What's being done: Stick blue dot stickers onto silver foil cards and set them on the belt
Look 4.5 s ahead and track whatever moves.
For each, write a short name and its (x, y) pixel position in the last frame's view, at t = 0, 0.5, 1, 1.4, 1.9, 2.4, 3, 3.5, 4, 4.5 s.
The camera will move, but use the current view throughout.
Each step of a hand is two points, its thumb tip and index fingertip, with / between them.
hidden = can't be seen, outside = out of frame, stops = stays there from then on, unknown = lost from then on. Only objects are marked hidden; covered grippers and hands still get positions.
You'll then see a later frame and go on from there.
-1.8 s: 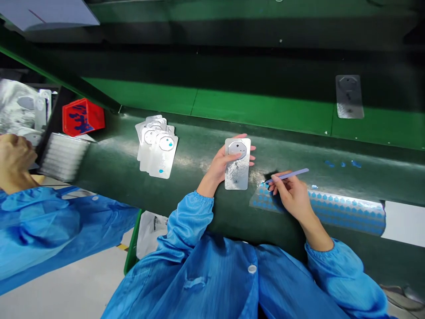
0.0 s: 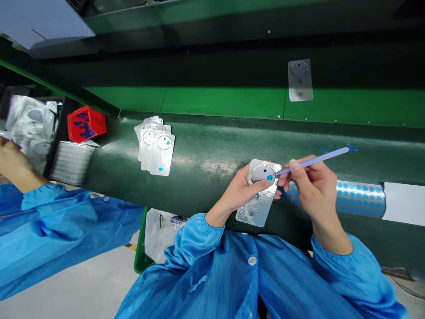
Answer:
silver foil card: (258, 193) (256, 190) (259, 193) (258, 189) (264, 190) (259, 191) (166, 155) stops
purple tweezers: (313, 161) (316, 159) (313, 161) (320, 162) (290, 167) (289, 167) (307, 162) (305, 170) (324, 171) (309, 186)
blue dot sticker: (270, 178) (268, 176) (267, 174) (264, 171) hidden hidden (172, 143) stops
left hand: (280, 183)/(274, 169) (273, 172)/(270, 161) (272, 177)/(272, 167) (269, 173)/(268, 167) (269, 179)/(267, 166) (263, 171)/(259, 169) (205, 146)/(204, 142) (273, 179)/(276, 182) (272, 179)/(274, 180) (259, 180)/(282, 176)
right hand: (289, 163)/(287, 171) (320, 150)/(308, 166) (318, 156)/(308, 169) (298, 168)/(295, 165) (267, 171)/(270, 174) (274, 172)/(272, 169) (293, 166)/(292, 163) (287, 173)/(281, 171) (308, 172)/(298, 163) (284, 189)/(283, 184)

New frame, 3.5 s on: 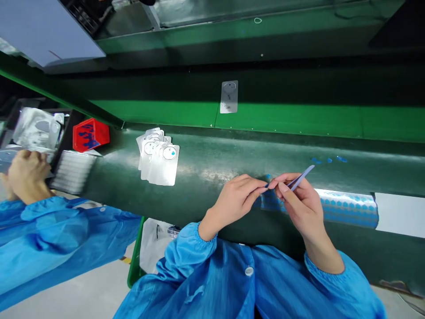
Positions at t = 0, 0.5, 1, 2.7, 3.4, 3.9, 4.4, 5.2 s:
silver foil card: (229, 97) (229, 97) (229, 97) (191, 84) (241, 223) (246, 229) (252, 226) (258, 227)
purple tweezers: (296, 181) (313, 183) (299, 196) (323, 182) (314, 188) (315, 191) (316, 190) (326, 198)
blue dot sticker: hidden hidden hidden (286, 186) (264, 195) (266, 195) (266, 193) (263, 192)
left hand: (267, 190)/(271, 192) (265, 190)/(268, 191) (254, 191)/(276, 187) (189, 60)/(196, 66) (270, 202)/(269, 173) (275, 205)/(274, 176) (276, 203)/(273, 174) (271, 196)/(266, 176)
right hand: (280, 184)/(275, 182) (299, 183)/(290, 175) (276, 200)/(275, 195) (310, 182)/(305, 184) (292, 185)/(287, 192) (296, 186)/(290, 193) (295, 185)/(290, 192) (299, 191)/(293, 189)

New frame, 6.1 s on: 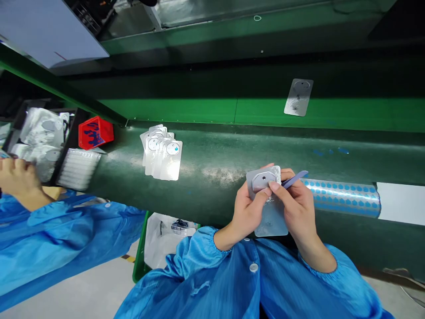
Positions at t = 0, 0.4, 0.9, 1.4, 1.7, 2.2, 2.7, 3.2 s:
silver foil card: (267, 201) (266, 201) (261, 208) (263, 212) stops
purple tweezers: (291, 182) (289, 180) (317, 185) (331, 199) (328, 197) (319, 202) (329, 200) (331, 202)
blue dot sticker: (269, 182) (270, 182) (271, 185) (272, 188) (272, 190) (272, 192) (274, 191) hidden
left hand: (274, 187)/(272, 172) (273, 187)/(269, 171) (276, 184)/(269, 189) (280, 189)/(273, 189) (280, 192)/(272, 187) (282, 193)/(271, 188) (286, 195)/(273, 191) (282, 189)/(271, 190)
right hand: (270, 180)/(268, 184) (269, 181)/(266, 184) (304, 179)/(290, 175) (298, 194)/(300, 192) (296, 192)/(296, 190) (295, 199)/(296, 197) (297, 195)/(296, 195) (298, 196)/(300, 195)

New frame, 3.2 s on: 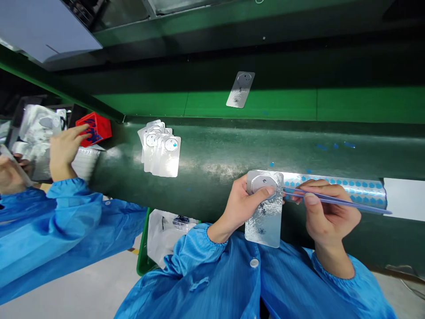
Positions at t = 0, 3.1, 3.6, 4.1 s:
silver foil card: (240, 90) hidden (185, 90) (183, 134)
purple tweezers: (335, 201) hidden hidden (312, 182)
left hand: (283, 187)/(271, 187) (199, 81)/(202, 79) (182, 66)/(174, 67) (181, 121)/(176, 99)

